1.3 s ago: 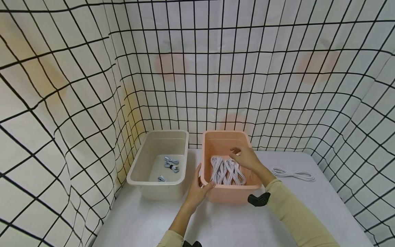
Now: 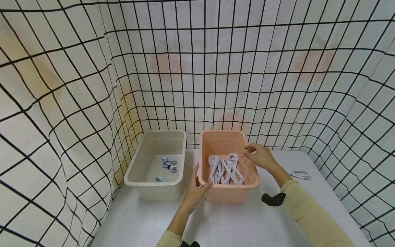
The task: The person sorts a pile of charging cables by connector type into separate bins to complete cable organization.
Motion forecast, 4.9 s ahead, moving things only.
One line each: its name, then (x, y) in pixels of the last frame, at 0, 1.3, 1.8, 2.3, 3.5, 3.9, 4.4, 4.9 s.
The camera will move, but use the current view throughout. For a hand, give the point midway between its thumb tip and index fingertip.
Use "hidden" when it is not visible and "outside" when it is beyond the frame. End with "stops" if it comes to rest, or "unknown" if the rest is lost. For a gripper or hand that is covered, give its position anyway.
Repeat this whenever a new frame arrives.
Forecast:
coiled white charging cable: (293, 174) (293, 174) (293, 174) (293, 174) (285, 177) (286, 177) (288, 172) (284, 168)
right hand: (246, 150) (271, 158) (285, 163) (286, 171) (288, 178) (288, 178) (288, 171) (285, 164)

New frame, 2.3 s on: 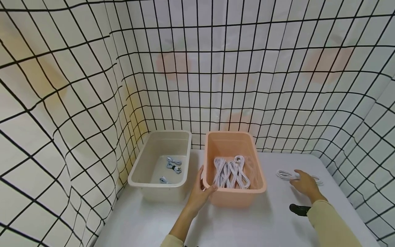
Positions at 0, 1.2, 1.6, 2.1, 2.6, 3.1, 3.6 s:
coiled white charging cable: (299, 178) (296, 184) (296, 184) (299, 178) (295, 174) (289, 169) (272, 162)
right hand: (296, 175) (297, 183) (297, 183) (298, 175) (295, 169) (288, 162) (272, 156)

